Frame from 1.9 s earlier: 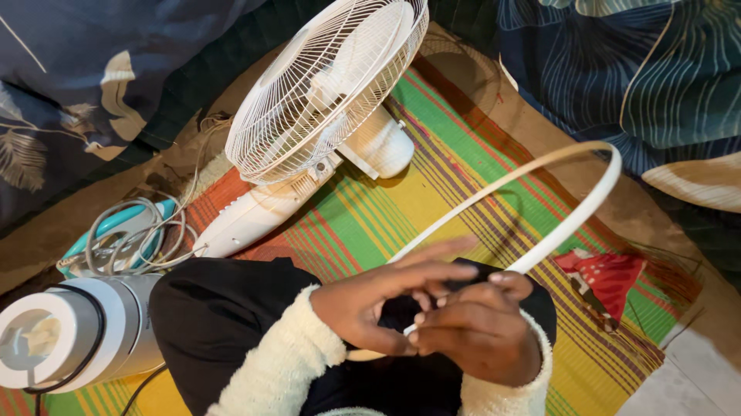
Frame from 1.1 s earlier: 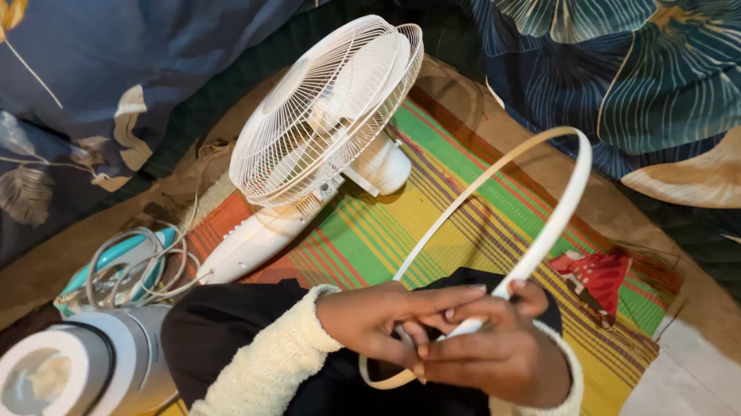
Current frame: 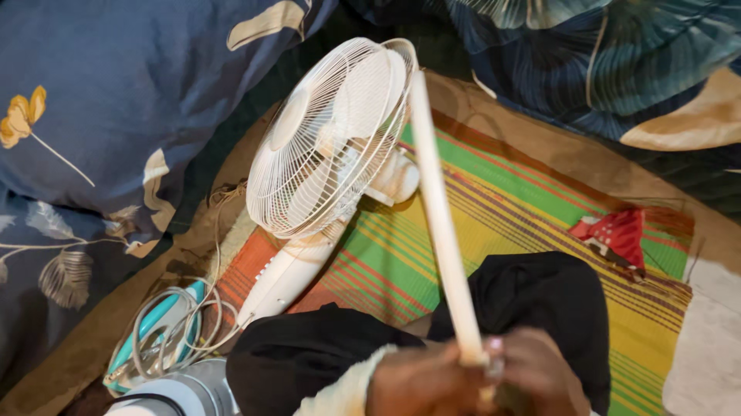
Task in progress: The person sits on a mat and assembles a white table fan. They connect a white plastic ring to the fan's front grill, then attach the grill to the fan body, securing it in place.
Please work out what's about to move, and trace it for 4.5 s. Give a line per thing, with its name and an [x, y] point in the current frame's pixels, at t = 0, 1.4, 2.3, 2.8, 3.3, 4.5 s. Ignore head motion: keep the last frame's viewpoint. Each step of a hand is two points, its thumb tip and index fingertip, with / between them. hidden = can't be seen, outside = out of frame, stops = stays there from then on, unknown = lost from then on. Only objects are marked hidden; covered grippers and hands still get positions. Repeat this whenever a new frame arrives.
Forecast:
white plastic fan guard ring: [443, 231] [473, 379] [424, 232] [409, 227] [408, 248] [426, 212]
left hand: [471, 395]/[486, 372] outside [411, 251]/[398, 225] [398, 240]/[395, 228] [411, 268]/[400, 239] [401, 240]/[402, 227]
right hand: [472, 378]/[487, 356] [569, 403]/[584, 402] [425, 230]/[424, 224] [414, 226]/[416, 224] [423, 236]/[424, 235] [409, 222]/[408, 217]

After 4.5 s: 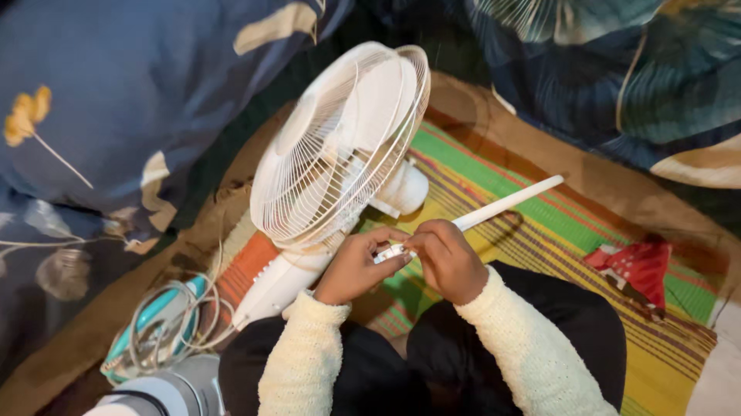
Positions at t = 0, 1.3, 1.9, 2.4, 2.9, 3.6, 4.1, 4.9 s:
white plastic fan guard ring: [434, 235] [426, 240] [425, 241] [431, 238] [434, 267] [435, 260] [438, 240] [449, 258]
left hand: [405, 262]/[407, 246] [409, 267]/[401, 261] [407, 269]/[398, 263] [411, 266]/[403, 255] [428, 305]/[413, 274] [430, 295]/[416, 253] [392, 267]/[389, 251] [395, 278]/[398, 248]
right hand: [414, 245]/[414, 241] [425, 256]/[417, 248] [419, 261]/[415, 254] [418, 259]/[420, 252] [428, 295]/[429, 282] [421, 271]/[421, 266] [445, 250]/[450, 231] [494, 251]/[478, 240]

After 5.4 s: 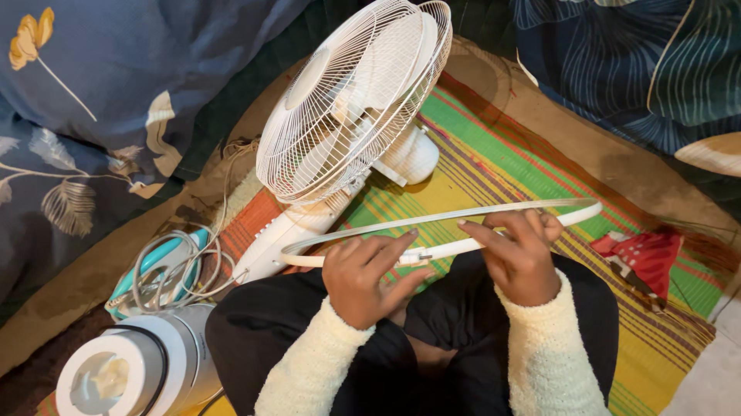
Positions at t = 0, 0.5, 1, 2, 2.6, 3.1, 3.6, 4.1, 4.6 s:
white plastic fan guard ring: [442, 239] [426, 231] [461, 325] [458, 265] [455, 251] [458, 241] [463, 242] [470, 234] [470, 233]
left hand: [430, 270]/[412, 232] [405, 241]/[397, 223] [412, 340]/[400, 313] [430, 279]/[422, 265] [400, 247]/[399, 233] [400, 244]/[399, 239] [403, 249]/[405, 238] [399, 240]/[397, 222] [394, 242]/[399, 227]
right hand: [484, 240]/[464, 222] [447, 236]/[439, 209] [481, 344]/[475, 299] [453, 270]/[446, 251] [406, 242]/[406, 238] [417, 240]/[415, 236] [420, 246]/[421, 241] [448, 233]/[451, 223] [466, 229]/[465, 214]

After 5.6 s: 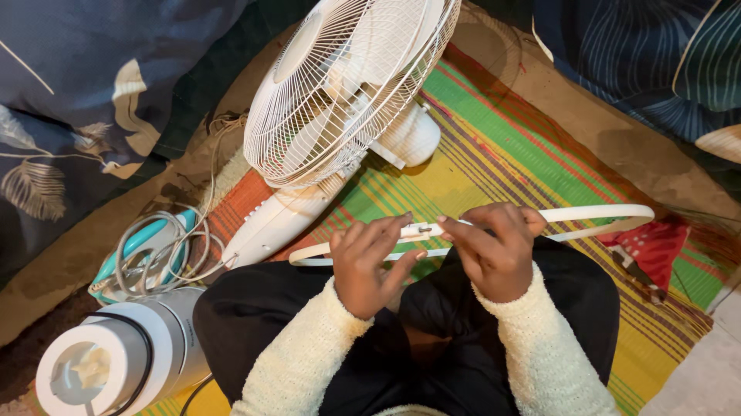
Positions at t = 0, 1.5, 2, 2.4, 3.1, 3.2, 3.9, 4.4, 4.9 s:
white plastic fan guard ring: [470, 231] [466, 228] [463, 231] [477, 235] [503, 248] [504, 248] [480, 262] [500, 280] [646, 165]
left hand: [420, 252]/[409, 217] [413, 241]/[413, 229] [416, 250]/[414, 232] [446, 255]/[446, 235] [486, 264]/[481, 253] [486, 262]/[481, 252] [456, 286]/[455, 273] [528, 344]/[551, 345] [596, 249]/[647, 259]
right hand: [443, 231]/[441, 220] [433, 232]/[432, 228] [435, 236]/[435, 234] [456, 243]/[457, 241] [494, 256]/[497, 250] [495, 257]/[496, 249] [469, 280]/[477, 264] [590, 353]/[596, 347] [559, 271]/[562, 256]

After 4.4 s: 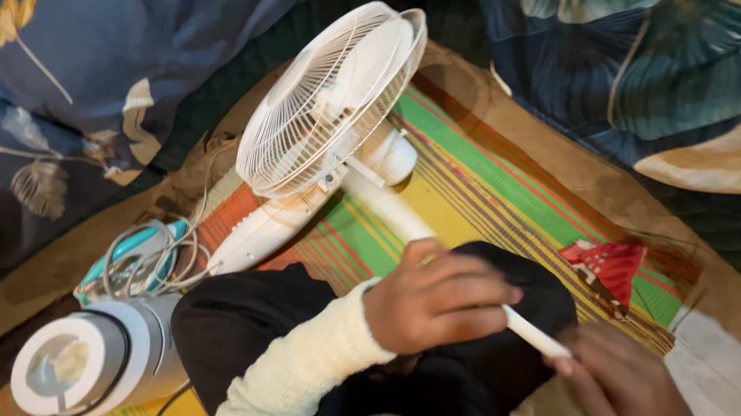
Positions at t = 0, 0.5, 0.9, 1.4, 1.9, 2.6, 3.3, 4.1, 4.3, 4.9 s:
white plastic fan guard ring: [469, 277] [575, 167] [471, 158] [470, 181] [439, 230] [433, 202] [424, 218] [430, 214] stops
left hand: [485, 322]/[502, 319] [538, 235]/[570, 236] [418, 228]/[427, 217] [377, 231]/[379, 221] [370, 260]/[367, 253] [369, 236]/[367, 228] [371, 239]/[370, 233] [374, 238]/[374, 230] [375, 239]/[374, 231] [359, 238]/[354, 227]
right hand: [557, 353]/[562, 347] [519, 268]/[522, 255] [416, 262]/[417, 262] [376, 269]/[379, 254] [389, 276]/[385, 251] [401, 237]/[401, 214] [391, 245]/[392, 236] [398, 240]/[391, 233] [401, 243]/[397, 235] [407, 239]/[395, 210]

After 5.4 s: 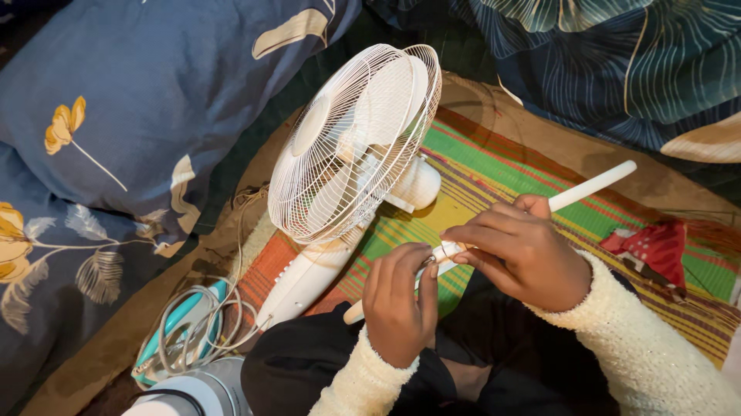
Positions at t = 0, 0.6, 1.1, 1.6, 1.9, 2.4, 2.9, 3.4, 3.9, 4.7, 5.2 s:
left hand: [430, 266]/[424, 252] [425, 271]/[420, 261] [427, 274]/[421, 260] [429, 279]/[426, 268] [428, 275]/[421, 263] [426, 275]/[425, 265] [423, 282]/[427, 270] [441, 283]/[437, 265] [442, 280]/[434, 268] [441, 284]/[433, 272] [440, 286]/[434, 277]
right hand: [459, 257]/[449, 239] [458, 265]/[447, 242] [460, 267]/[449, 241] [460, 267]/[447, 242] [459, 268]/[447, 242] [460, 270]/[447, 243] [450, 280]/[445, 262] [463, 272]/[458, 252] [458, 278]/[452, 259] stops

